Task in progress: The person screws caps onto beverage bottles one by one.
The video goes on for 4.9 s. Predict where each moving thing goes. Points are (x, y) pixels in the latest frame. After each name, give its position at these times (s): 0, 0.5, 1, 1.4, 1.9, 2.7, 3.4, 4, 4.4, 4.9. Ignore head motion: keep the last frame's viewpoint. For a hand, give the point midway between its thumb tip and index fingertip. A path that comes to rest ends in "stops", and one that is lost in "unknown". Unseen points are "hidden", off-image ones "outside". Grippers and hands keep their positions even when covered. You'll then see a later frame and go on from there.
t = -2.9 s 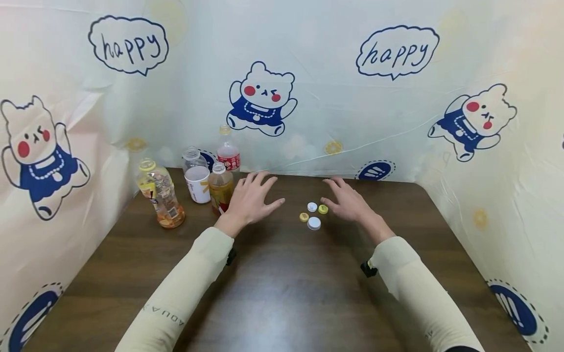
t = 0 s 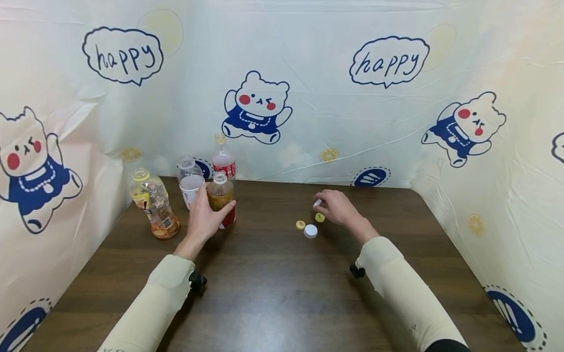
amber tea bottle with dark red label: (223, 200) (242, 204) (263, 209) (277, 210) (285, 215) (282, 218) stops
small white bottle cap: (317, 203) (318, 200) (314, 189) (305, 184) (295, 189) (294, 193) (295, 196) stops
left hand: (213, 192) (235, 195) (258, 200) (271, 204) (279, 209) (278, 211) stops
right hand: (306, 204) (307, 200) (302, 189) (295, 183) (287, 187) (282, 194) (284, 199) (284, 200) (283, 201) (287, 204)

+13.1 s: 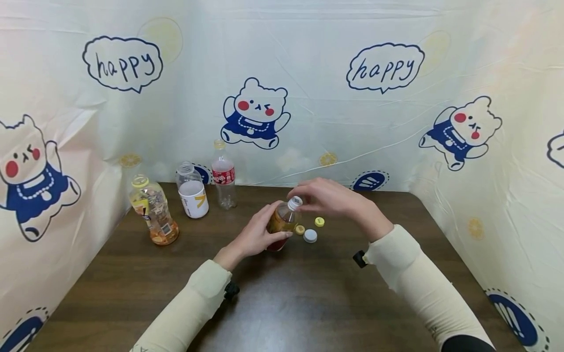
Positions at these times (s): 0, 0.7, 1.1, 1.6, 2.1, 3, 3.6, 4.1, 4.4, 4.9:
amber tea bottle with dark red label: (281, 223) (284, 224) (282, 223) (283, 223) (283, 224) (275, 198) (270, 189) stops
small white bottle cap: (295, 202) (297, 203) (296, 202) (296, 203) (294, 202) (279, 174) (270, 166) stops
left hand: (281, 218) (283, 219) (282, 219) (282, 218) (281, 218) (270, 190) (263, 182) (260, 182) (249, 182) (219, 159)
right hand: (283, 207) (284, 207) (286, 209) (283, 208) (284, 208) (297, 198) (304, 214) (295, 221) (287, 226) (287, 229)

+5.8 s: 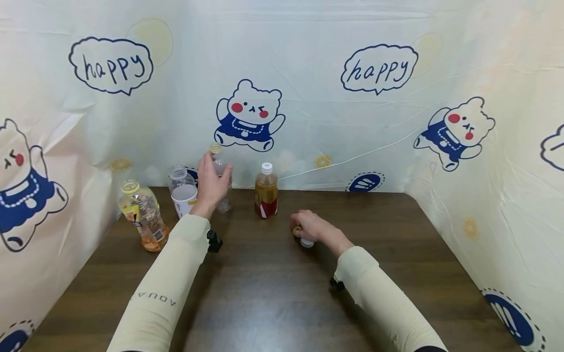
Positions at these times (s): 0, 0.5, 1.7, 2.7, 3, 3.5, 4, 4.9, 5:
clear cola bottle with red label: (221, 179) (222, 181) (234, 195) (258, 208) (263, 212) (267, 214) stops
golden yellow bottle cap: (297, 231) (298, 230) (298, 202) (300, 190) (297, 191) (287, 195) (289, 196) stops
left hand: (213, 157) (215, 159) (234, 177) (262, 197) (269, 203) (274, 206) (275, 207) stops
right hand: (284, 231) (286, 230) (288, 206) (290, 193) (287, 194) (279, 195) stops

